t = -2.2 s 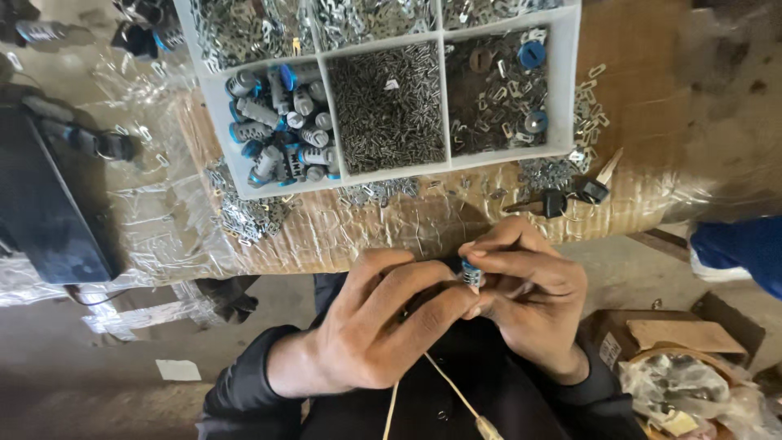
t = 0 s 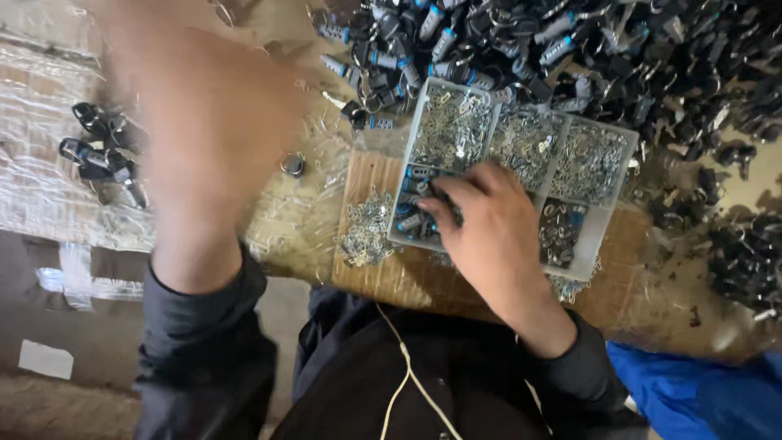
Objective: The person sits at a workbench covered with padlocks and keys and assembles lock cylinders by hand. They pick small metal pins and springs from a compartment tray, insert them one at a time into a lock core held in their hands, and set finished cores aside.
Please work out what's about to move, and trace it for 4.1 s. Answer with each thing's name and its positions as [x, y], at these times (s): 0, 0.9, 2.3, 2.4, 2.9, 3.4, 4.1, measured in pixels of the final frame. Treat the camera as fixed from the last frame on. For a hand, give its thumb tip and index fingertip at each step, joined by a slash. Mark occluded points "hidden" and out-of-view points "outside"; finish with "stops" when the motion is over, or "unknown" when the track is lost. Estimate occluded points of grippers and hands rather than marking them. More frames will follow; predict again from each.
grey lock core with blue cap: hidden [548, 229] [540, 236] [537, 239] [534, 240] [526, 241] [523, 245]
left hand: [359, 85]/[328, 7] [470, 241]/[478, 215] [499, 227]/[501, 218] [498, 233]/[504, 222] [503, 228]/[506, 215] [512, 243]/[521, 229] [512, 235]/[513, 221]
right hand: [426, 204]/[438, 188] [551, 257]/[563, 218] [529, 249]/[559, 223] [526, 250]/[554, 224] [517, 253]/[550, 225] [517, 253]/[545, 228] [514, 254]/[543, 236]

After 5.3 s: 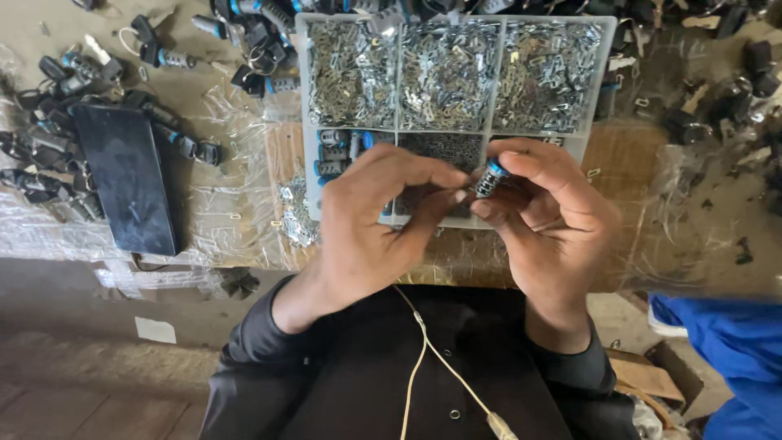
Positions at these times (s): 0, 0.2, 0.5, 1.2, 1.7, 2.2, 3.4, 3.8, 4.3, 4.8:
grey lock core with blue cap: [490, 180] [484, 183] [470, 180] [469, 174] [475, 182] [482, 175] [486, 173] [481, 181] [486, 180] [489, 171]
left hand: [446, 193]/[450, 174] [455, 186]/[445, 169] [432, 179]/[442, 160] [431, 185]/[432, 177] [450, 191]/[442, 183] [445, 186]/[448, 165] [434, 177]/[440, 160] [462, 174]/[439, 169] [467, 182]/[451, 172] [462, 182]/[453, 160]
right hand: [480, 201]/[506, 167] [473, 202]/[495, 171] [468, 198]/[493, 160] [466, 197]/[485, 156] [470, 200]/[490, 174] [473, 193]/[498, 154] [472, 192]/[500, 157] [470, 195]/[498, 172] [474, 190]/[502, 171] [476, 193]/[503, 165]

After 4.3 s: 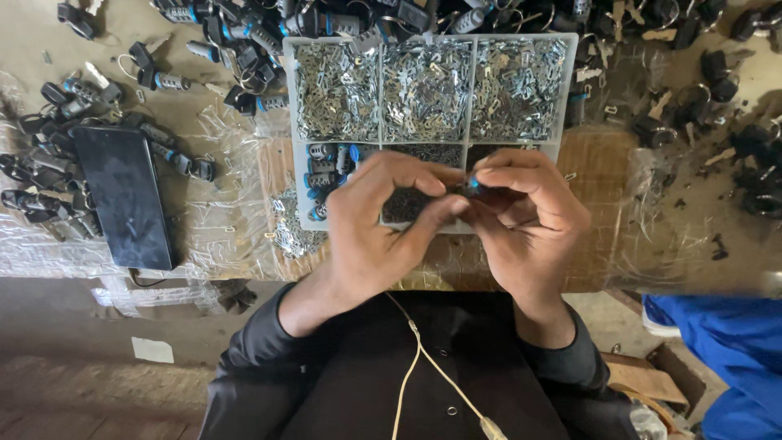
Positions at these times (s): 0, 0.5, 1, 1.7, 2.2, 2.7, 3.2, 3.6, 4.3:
grey lock core with blue cap: [470, 188] [473, 179] [467, 184] [476, 187] [471, 190] [462, 204] [471, 186] [466, 196] [473, 182]
left hand: [452, 190]/[435, 181] [447, 190]/[437, 169] [438, 188]/[438, 161] [434, 181]/[434, 165] [425, 189]/[424, 176] [453, 210]/[436, 195] [439, 188]/[438, 167] [449, 201]/[442, 181] [427, 202]/[437, 168]
right hand: [459, 197]/[484, 178] [462, 200]/[485, 173] [460, 203]/[479, 171] [465, 207]/[490, 173] [462, 209]/[487, 173] [457, 211]/[472, 197] [463, 205]/[487, 169] [460, 207]/[475, 188] [464, 201]/[487, 171]

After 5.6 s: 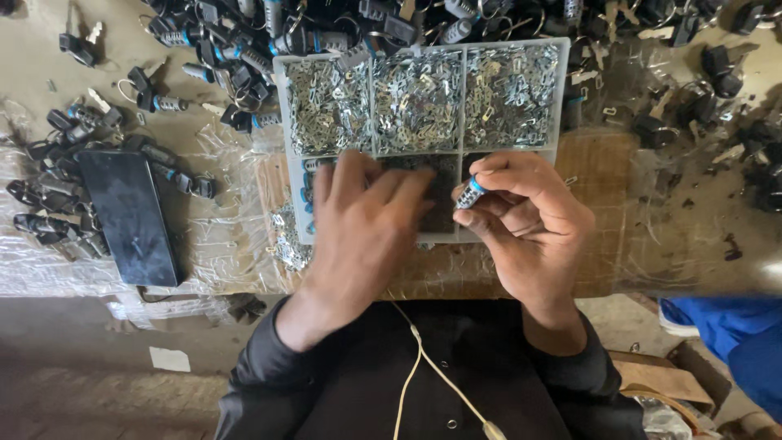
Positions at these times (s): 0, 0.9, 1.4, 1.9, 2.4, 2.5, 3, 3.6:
left hand: [423, 203]/[430, 181] [436, 205]/[436, 192] [446, 211]/[437, 198] [433, 202]/[429, 191] [439, 205]/[435, 193] [438, 205]/[433, 194] [437, 209]/[431, 199] [398, 221]/[405, 204]
right hand: [460, 211]/[482, 178] [461, 211]/[486, 181] [461, 211]/[472, 193] [463, 205]/[484, 168] [457, 208]/[479, 185] [458, 208]/[480, 184] [457, 210]/[472, 195] [467, 208]/[486, 174]

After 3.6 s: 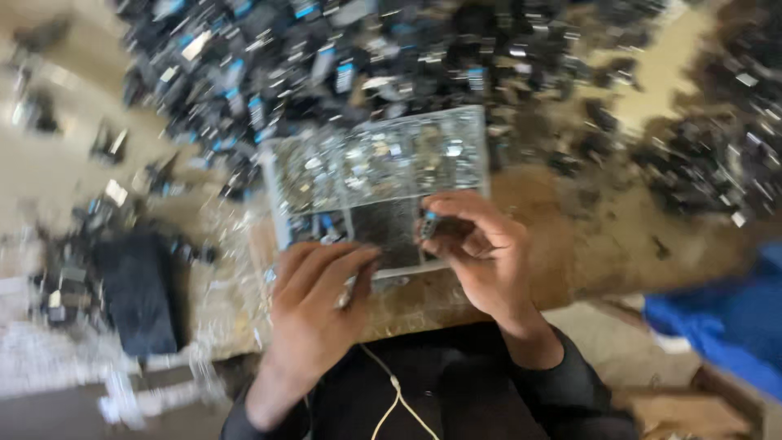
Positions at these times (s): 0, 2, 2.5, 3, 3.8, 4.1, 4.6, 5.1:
grey lock core with blue cap: [429, 226] [502, 346] [622, 316] [569, 336] [466, 361] [488, 359] [481, 356] [456, 362]
black-headed keys on a ring: hidden hidden [533, 297] [518, 289] stops
left hand: [371, 261]/[374, 244] [506, 313]/[486, 300] [502, 321]/[518, 304] [414, 338]/[421, 327] [422, 331]/[416, 295] [416, 349]/[430, 321] [326, 382]/[325, 367] [382, 354]/[379, 345]
right hand: [430, 244]/[438, 213] [492, 361]/[514, 343] [592, 325]/[635, 306] [558, 357]/[588, 320] [467, 381]/[474, 351] [488, 382]/[496, 348] [485, 374]/[487, 342] [456, 382]/[461, 343]

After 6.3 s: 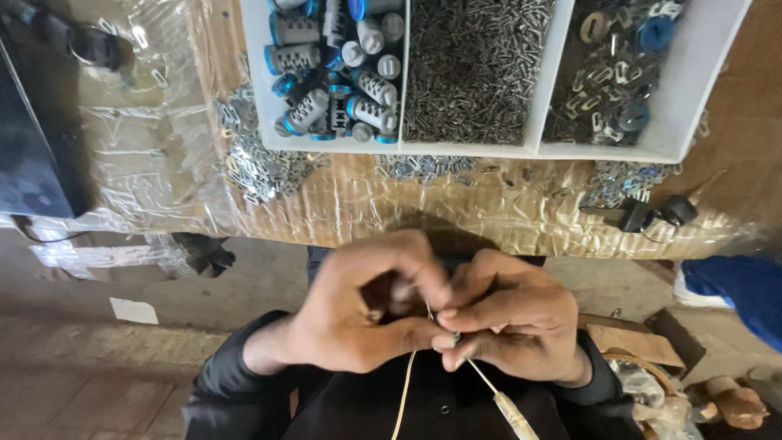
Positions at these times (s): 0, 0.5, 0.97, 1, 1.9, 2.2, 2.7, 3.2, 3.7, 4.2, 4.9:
grey lock core with blue cap: [453, 334] [523, 305] [507, 296] [504, 295] [540, 299] [508, 289] [579, 327] [594, 298] [485, 278] [460, 265] [397, 284]
left hand: [449, 330]/[456, 296] [427, 266]/[439, 257] [504, 316]/[509, 300] [498, 316]/[504, 299] [457, 253]/[472, 245] [487, 314]/[511, 301] [519, 256]/[535, 225] [497, 270]/[515, 256] [476, 311]/[480, 302] [411, 305]/[421, 283] [370, 303]/[359, 296]
right hand: [460, 335]/[456, 305] [519, 321]/[537, 283] [503, 324]/[516, 283] [500, 322]/[512, 281] [527, 324]/[556, 281] [496, 316]/[509, 277] [567, 342]/[584, 308] [579, 328]/[609, 293] [482, 297]/[495, 262] [455, 290]/[472, 250] [405, 307]/[403, 262]

